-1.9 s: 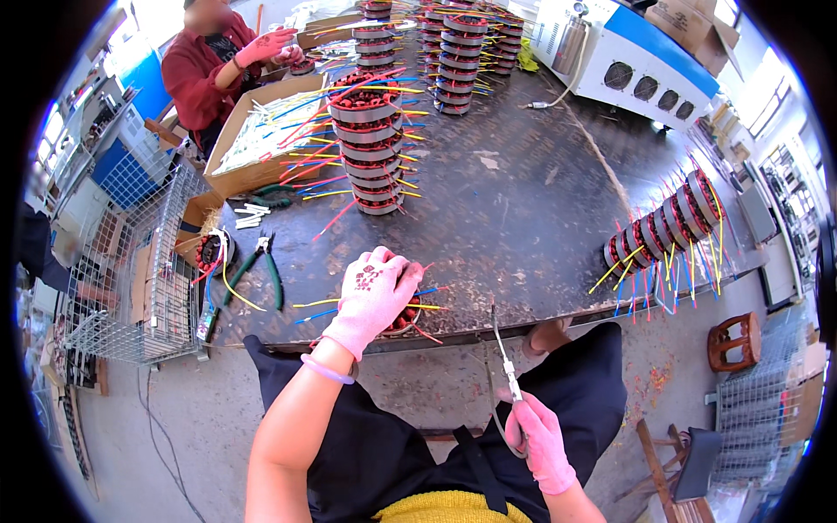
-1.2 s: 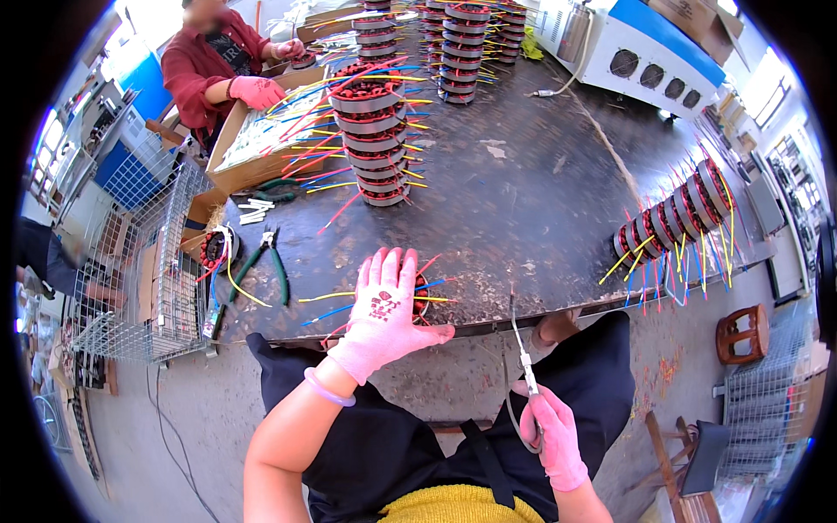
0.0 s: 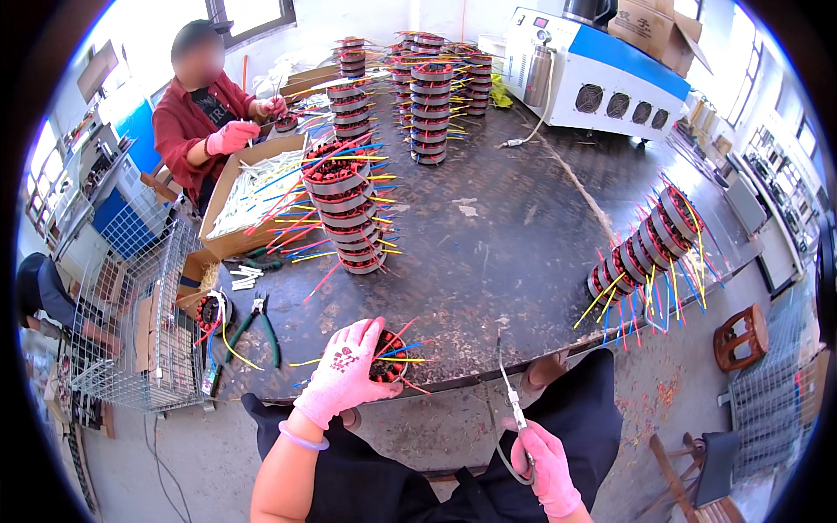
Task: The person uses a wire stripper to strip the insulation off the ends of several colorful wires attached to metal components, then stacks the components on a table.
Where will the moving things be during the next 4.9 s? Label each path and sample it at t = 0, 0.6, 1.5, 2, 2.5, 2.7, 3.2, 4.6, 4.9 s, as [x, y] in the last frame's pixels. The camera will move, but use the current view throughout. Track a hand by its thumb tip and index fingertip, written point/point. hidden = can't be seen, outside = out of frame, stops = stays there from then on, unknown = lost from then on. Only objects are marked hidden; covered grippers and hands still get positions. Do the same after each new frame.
thin gas torch with hose: [518, 413] [519, 414] [475, 455] [466, 454] [473, 451] [466, 458] stops
left hand: [398, 387]/[380, 320] [395, 389]/[379, 322] [385, 387]/[383, 319] [390, 387]/[382, 319] [411, 378]/[382, 314] [401, 384]/[381, 313] [377, 388]/[379, 316] stops
right hand: [527, 429]/[505, 426] [529, 431]/[506, 427] [482, 474]/[467, 469] [474, 474]/[458, 470] [480, 471]/[464, 468] [474, 475]/[457, 472] stops

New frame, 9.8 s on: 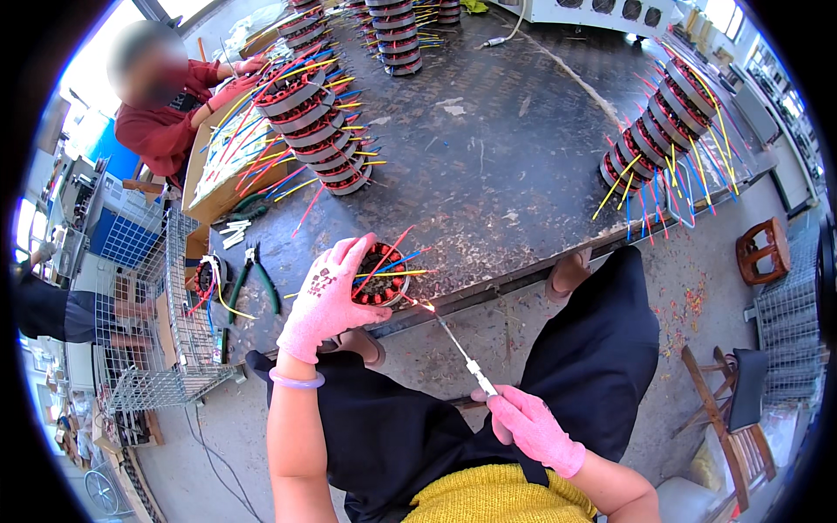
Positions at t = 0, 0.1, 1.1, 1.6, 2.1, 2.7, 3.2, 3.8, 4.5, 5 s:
ring-shaped motor stator with colored wires: hidden hidden [379, 276] [382, 274] [388, 305] [387, 311] [376, 279] stops
thin gas torch with hose: [481, 378] [483, 378] [491, 375] [537, 349] [541, 331] [542, 337] [499, 368] [486, 373] stops
right hand: [493, 401]/[474, 399] [494, 401]/[475, 398] [501, 396]/[483, 394] [545, 367]/[523, 367] [553, 350]/[550, 381] [552, 357]/[530, 356] [510, 392]/[492, 386] [498, 394]/[480, 393] stops

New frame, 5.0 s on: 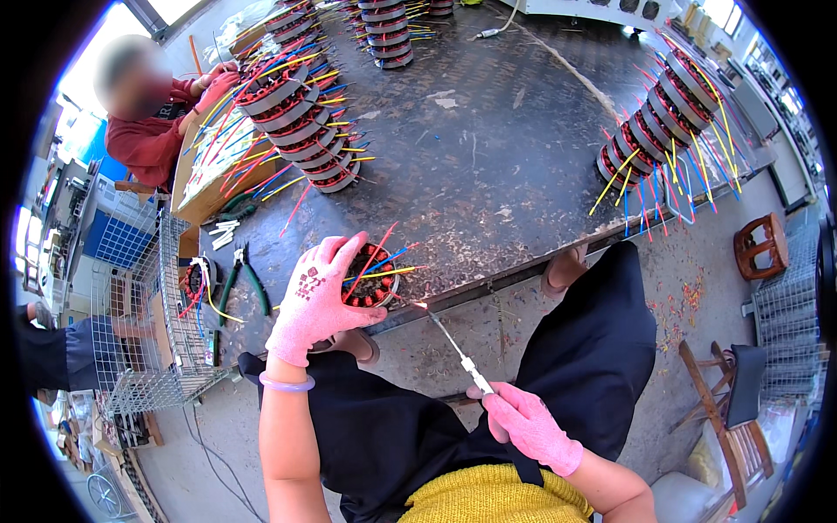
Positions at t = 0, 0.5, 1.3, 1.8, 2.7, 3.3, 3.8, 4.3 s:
ring-shaped motor stator with colored wires: [368, 277] [365, 278] [359, 280] [366, 326] [351, 285] [360, 285] stops
thin gas torch with hose: [476, 377] [477, 376] [516, 354] [531, 340] [504, 364] [474, 372] stops
right hand: [489, 399]/[471, 396] [487, 399]/[469, 395] [526, 377]/[505, 373] [543, 356]/[528, 370] [513, 388]/[495, 381] [487, 394]/[467, 391] stops

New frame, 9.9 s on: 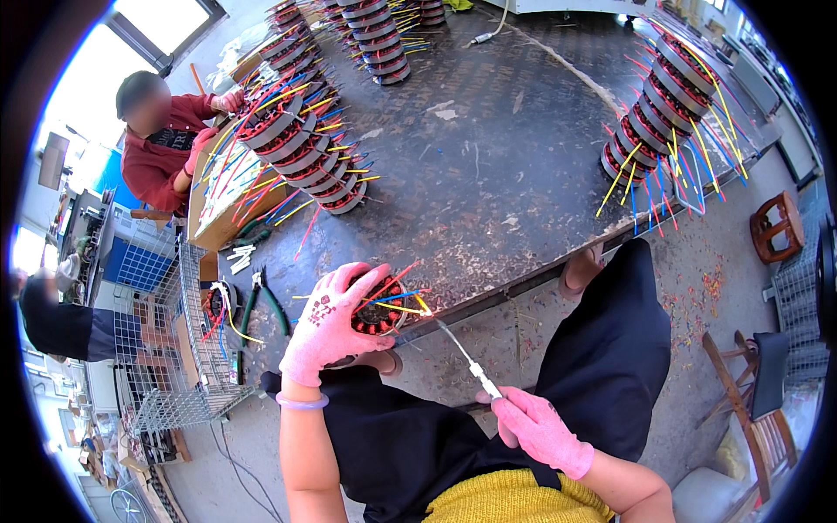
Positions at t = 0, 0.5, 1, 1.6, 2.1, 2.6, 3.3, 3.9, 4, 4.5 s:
thin gas torch with hose: [485, 380] [484, 381] [493, 377] [509, 371] [504, 373] [510, 369] stops
left hand: [384, 342]/[384, 270] [383, 341]/[382, 270] [387, 342]/[384, 265] [397, 333]/[382, 258] stops
right hand: [498, 402]/[480, 402] [496, 403]/[477, 402] [504, 399]/[485, 397] [520, 384]/[511, 393] [519, 386]/[513, 410] [524, 381]/[529, 413] stops

